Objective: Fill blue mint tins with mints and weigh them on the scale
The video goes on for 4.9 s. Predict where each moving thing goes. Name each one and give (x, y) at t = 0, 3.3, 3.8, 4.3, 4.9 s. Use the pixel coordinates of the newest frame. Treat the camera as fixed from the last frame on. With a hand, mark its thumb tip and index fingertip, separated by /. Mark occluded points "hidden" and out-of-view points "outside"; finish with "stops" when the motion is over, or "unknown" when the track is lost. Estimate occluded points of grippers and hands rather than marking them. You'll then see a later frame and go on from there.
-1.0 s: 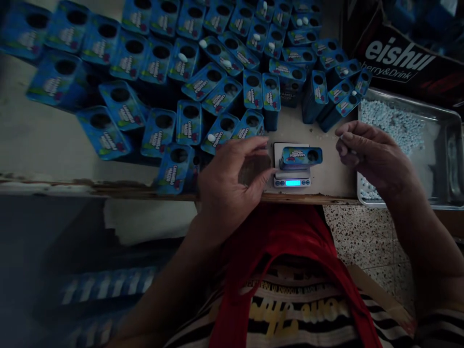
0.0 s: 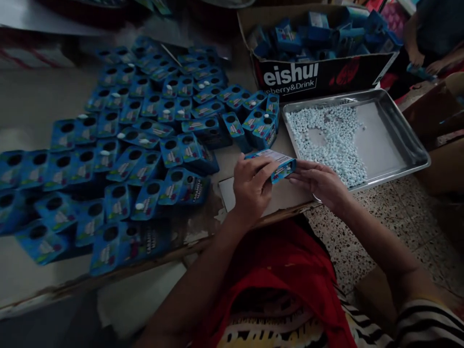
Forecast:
blue mint tin: (265, 130) (267, 133) (254, 158) (238, 180) (226, 180)
right hand: (296, 172)/(293, 164) (277, 133)/(275, 129) (262, 159)/(264, 159) (255, 179)/(254, 172) (257, 165)/(250, 153)

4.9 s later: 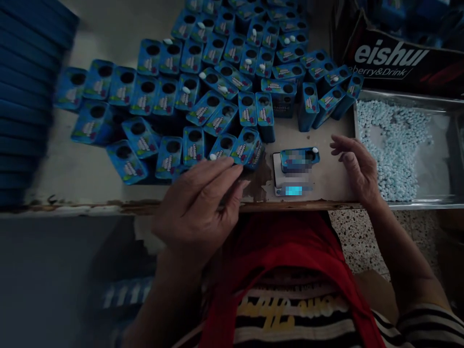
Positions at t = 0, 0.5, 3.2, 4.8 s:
blue mint tin: (310, 102) (310, 102) (285, 134) (298, 169)
left hand: (245, 184)/(246, 164) (256, 175)/(255, 153) unknown
right hand: (344, 156)/(328, 138) (320, 149)/(319, 141) (296, 146)/(303, 152) unknown

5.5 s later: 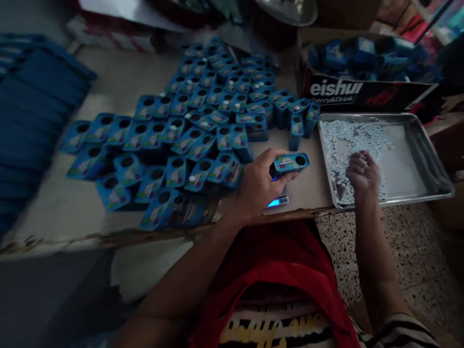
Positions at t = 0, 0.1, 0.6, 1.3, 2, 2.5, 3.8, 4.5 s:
blue mint tin: (291, 163) (316, 157) (341, 163) (289, 168) (261, 180) (264, 179) (258, 180) (260, 179)
left hand: (294, 173)/(289, 157) (314, 168)/(312, 152) (342, 171)/(342, 156) (296, 178)/(288, 163) (246, 184)/(245, 174) (262, 177)/(263, 167) (220, 183)/(219, 180) (212, 196)/(212, 191)
right hand: (366, 147)/(369, 153) (373, 136)/(370, 145) (385, 121)/(367, 144) (391, 153)/(387, 154) (350, 179)/(359, 169) (375, 157)/(380, 168) (278, 181)/(273, 178) (307, 189)/(306, 185)

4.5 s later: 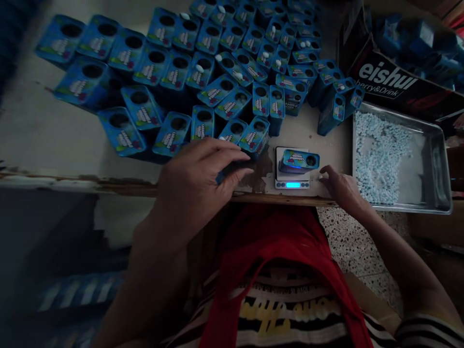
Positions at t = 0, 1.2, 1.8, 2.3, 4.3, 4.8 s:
blue mint tin: (300, 160) (296, 162) (301, 161) (301, 161) outside outside
left hand: (249, 167)/(248, 161) (254, 171)/(262, 159) (265, 165)/(275, 155) (270, 163)/(272, 148) outside unknown
right hand: (324, 179)/(322, 174) (314, 160)/(307, 159) (354, 159)/(356, 154) (317, 152)/(322, 154) unknown

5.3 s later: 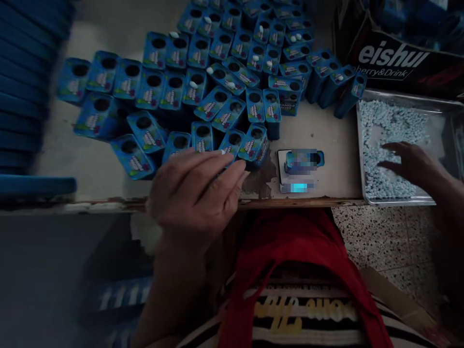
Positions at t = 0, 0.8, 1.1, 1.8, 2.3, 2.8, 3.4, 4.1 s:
left hand: (241, 179)/(251, 161) (248, 175)/(255, 162) (268, 171)/(270, 159) (280, 175)/(286, 156) (273, 176)/(278, 160) (279, 170)/(286, 156) (271, 169)/(279, 150) (280, 172)/(287, 149)
right hand: (375, 167)/(377, 151) (398, 147)/(397, 155) (416, 149)/(404, 159) (363, 91)/(328, 124) (345, 106)/(320, 132) (368, 135)/(373, 137) (349, 136)/(348, 141) (307, 163)/(306, 155)

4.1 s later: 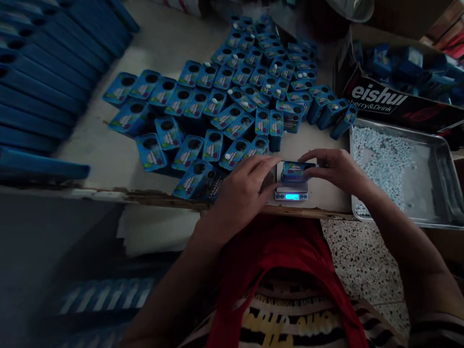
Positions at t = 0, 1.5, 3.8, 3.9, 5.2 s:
blue mint tin: (298, 171) (297, 168) outside (4, 169) (4, 169)
blue mint tin: (197, 181) (197, 181) (203, 182) (192, 198) (292, 166)
left hand: (274, 180)/(282, 159) (255, 168)/(261, 149) (61, 155)/(28, 117) (68, 166)/outside (229, 201)/(239, 190)
right hand: (299, 173)/(299, 167) (284, 130)/(290, 138) (225, 178)/(220, 183) (227, 190)/(229, 199) (361, 174)/(368, 178)

